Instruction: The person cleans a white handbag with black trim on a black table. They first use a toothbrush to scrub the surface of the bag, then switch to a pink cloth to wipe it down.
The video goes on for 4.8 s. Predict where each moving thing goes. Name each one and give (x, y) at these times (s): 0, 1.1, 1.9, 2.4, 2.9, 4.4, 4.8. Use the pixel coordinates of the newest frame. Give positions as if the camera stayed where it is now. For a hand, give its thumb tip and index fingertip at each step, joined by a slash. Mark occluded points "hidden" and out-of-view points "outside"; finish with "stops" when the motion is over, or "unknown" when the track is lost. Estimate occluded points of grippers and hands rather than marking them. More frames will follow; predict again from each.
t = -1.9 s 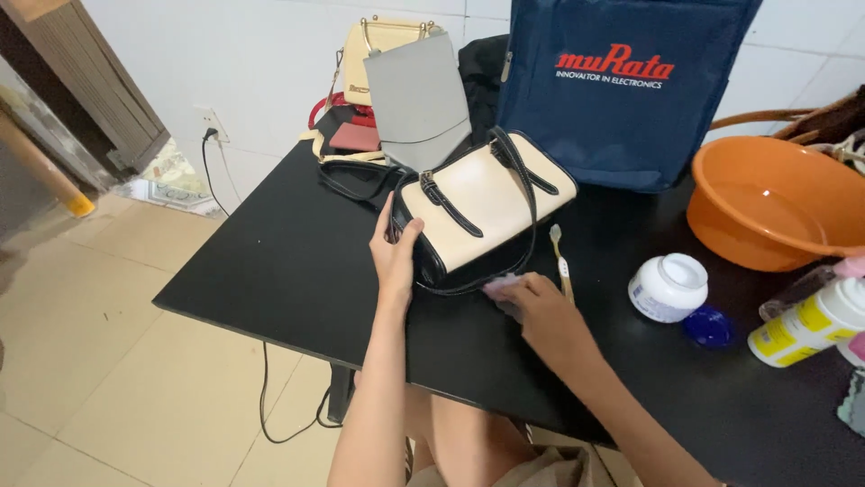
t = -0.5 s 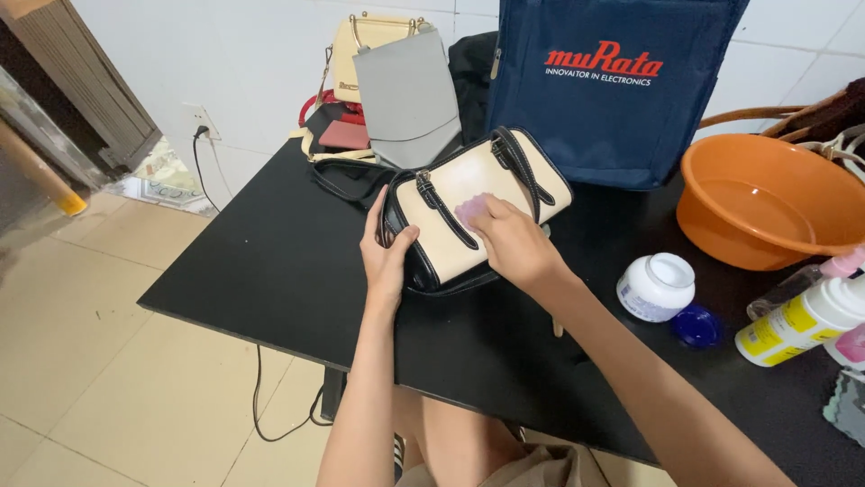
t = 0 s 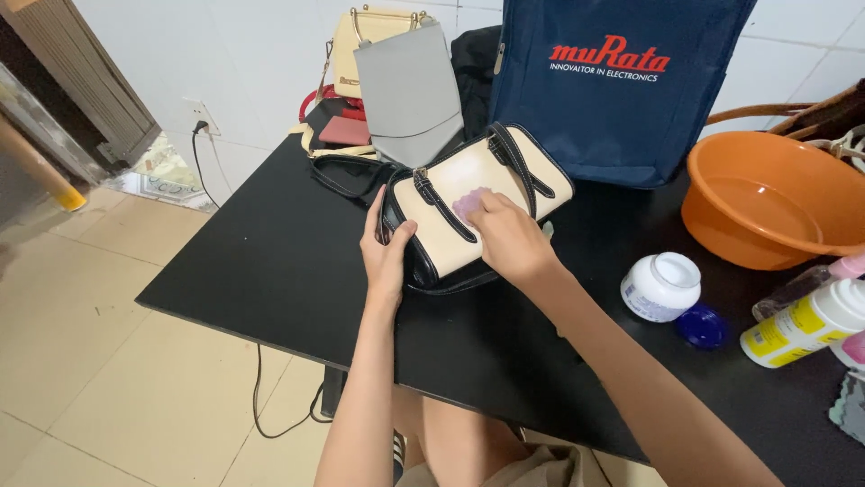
white handbag with black trim: (473, 203) (467, 198) (470, 202) (472, 204) (467, 206) (465, 187) (460, 166)
pink cloth: (470, 204) (480, 153) (486, 171) (479, 196) (465, 218) (411, 173) (430, 141)
left hand: (413, 220)/(383, 183) (411, 228)/(386, 190) (411, 214)/(384, 183) (412, 212)/(384, 184) (400, 210)/(378, 182) (390, 206)/(364, 182) (387, 167)/(366, 137)
right hand: (474, 224)/(467, 223) (489, 165)/(481, 168) (498, 185)/(482, 176) (492, 212)/(476, 207) (464, 223)/(455, 224) (420, 179)/(415, 184) (438, 165)/(420, 144)

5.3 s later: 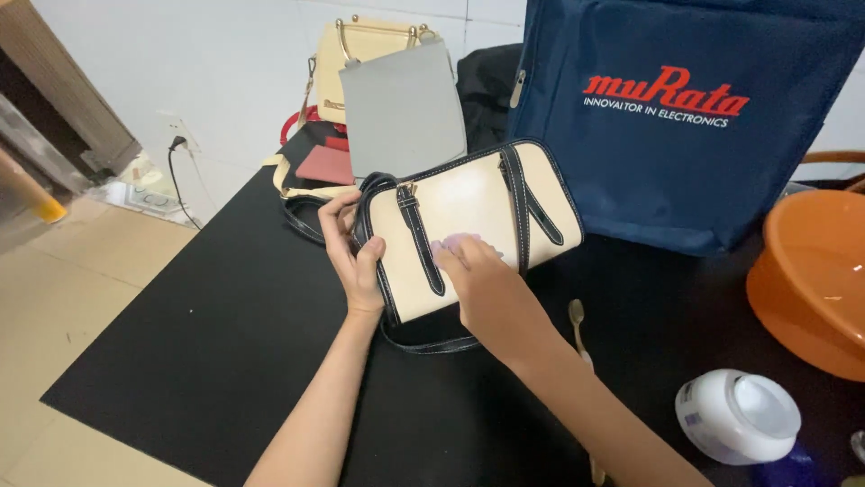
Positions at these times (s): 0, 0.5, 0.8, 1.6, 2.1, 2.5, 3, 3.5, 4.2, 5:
pink cloth: (459, 246) (469, 255) (474, 268) (537, 233) (516, 252) (472, 283) (600, 143) (522, 141) (558, 206) (559, 243)
right hand: (465, 274)/(435, 256) (463, 285)/(441, 259) (466, 295)/(448, 282) (535, 254)/(534, 244) (506, 276)/(506, 266) (464, 306)/(460, 291) (606, 132)/(599, 116) (533, 162)/(512, 158) (556, 225)/(550, 219) (546, 252)/(547, 239)

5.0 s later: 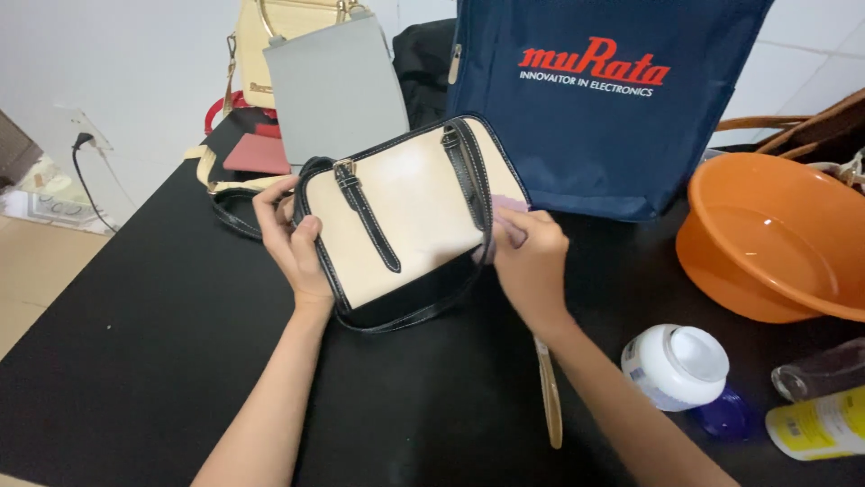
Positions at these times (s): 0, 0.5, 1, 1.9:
pink cloth: (506, 216) (454, 228) (480, 234) (486, 155)
right hand: (493, 227)/(494, 214) (450, 252)/(434, 233) (477, 225)/(466, 242) (486, 179)/(469, 168)

